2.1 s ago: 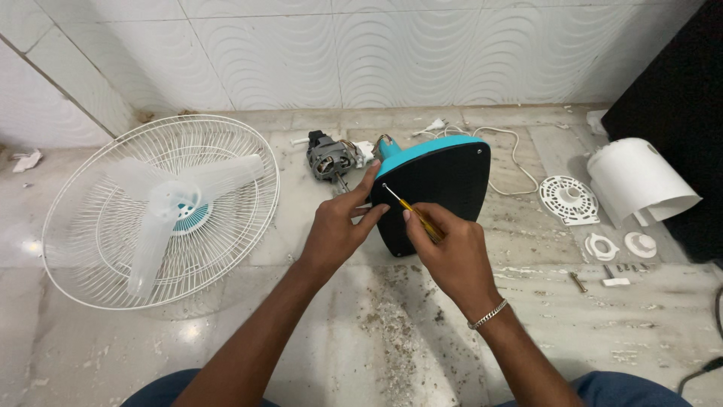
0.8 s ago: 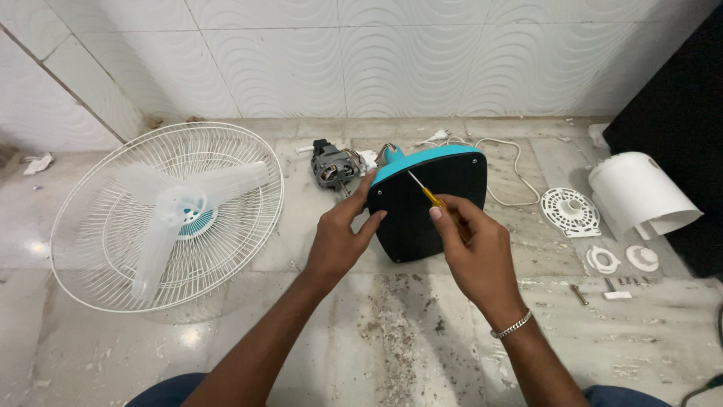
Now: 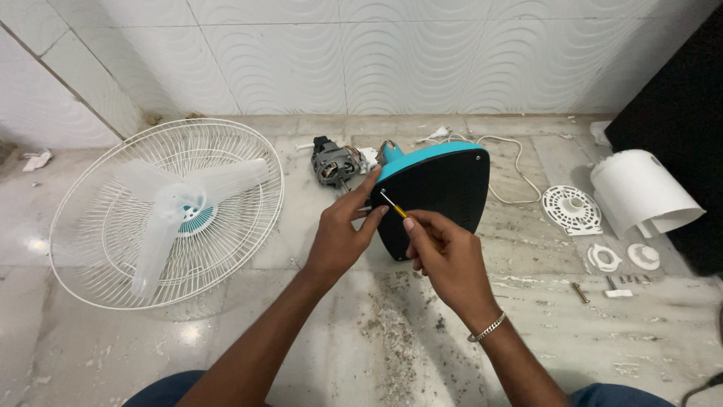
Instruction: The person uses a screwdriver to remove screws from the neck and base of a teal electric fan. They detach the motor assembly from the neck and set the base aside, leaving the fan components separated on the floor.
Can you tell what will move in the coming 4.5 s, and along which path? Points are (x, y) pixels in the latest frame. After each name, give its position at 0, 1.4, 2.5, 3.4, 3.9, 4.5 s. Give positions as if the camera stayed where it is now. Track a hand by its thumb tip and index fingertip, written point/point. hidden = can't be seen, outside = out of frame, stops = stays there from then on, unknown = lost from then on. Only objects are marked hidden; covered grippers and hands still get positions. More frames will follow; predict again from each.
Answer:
yellow-handled screwdriver: (406, 216) (410, 216) (412, 216) (411, 216) (407, 218) (420, 211)
right hand: (408, 226)/(404, 219) (414, 221)/(408, 219) (413, 221)/(407, 219) (413, 222)/(408, 220) (405, 222)/(406, 214) (419, 222)/(419, 205)

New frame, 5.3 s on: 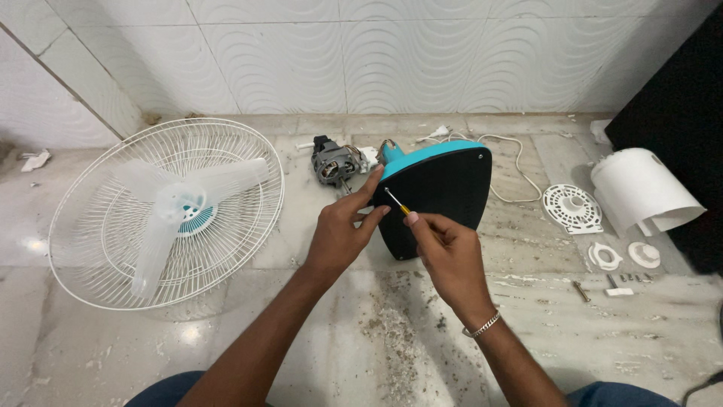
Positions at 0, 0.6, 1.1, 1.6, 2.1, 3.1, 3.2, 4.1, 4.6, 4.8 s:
yellow-handled screwdriver: (408, 213) (412, 212) (431, 205) (411, 215) (410, 215) (422, 210) (424, 207) (410, 215) (409, 214) (401, 211)
right hand: (412, 219)/(405, 226) (408, 217)/(411, 206) (428, 214)/(433, 202) (409, 222)/(411, 218) (409, 220)/(410, 217) (422, 219)/(428, 212) (422, 213)/(425, 209) (408, 221)/(411, 224) (406, 221)/(403, 219) (404, 227)/(411, 212)

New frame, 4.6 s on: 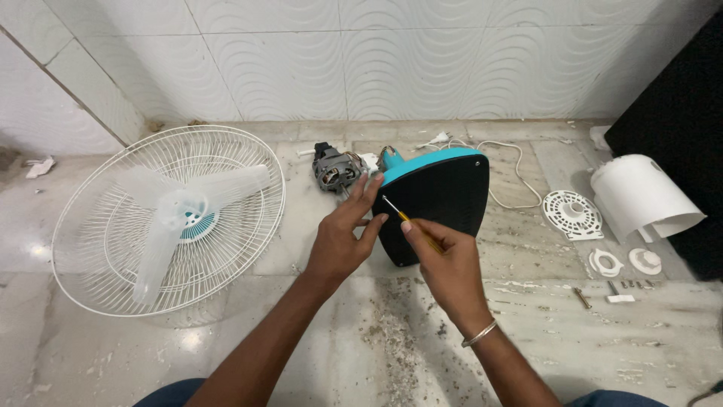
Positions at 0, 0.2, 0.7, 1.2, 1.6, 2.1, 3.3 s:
right hand: (406, 229)/(404, 226) (405, 235)/(411, 220) (420, 223)/(408, 238) (415, 224)/(403, 238) (411, 228)/(409, 231) (402, 233)/(412, 217) (399, 226)/(409, 216)

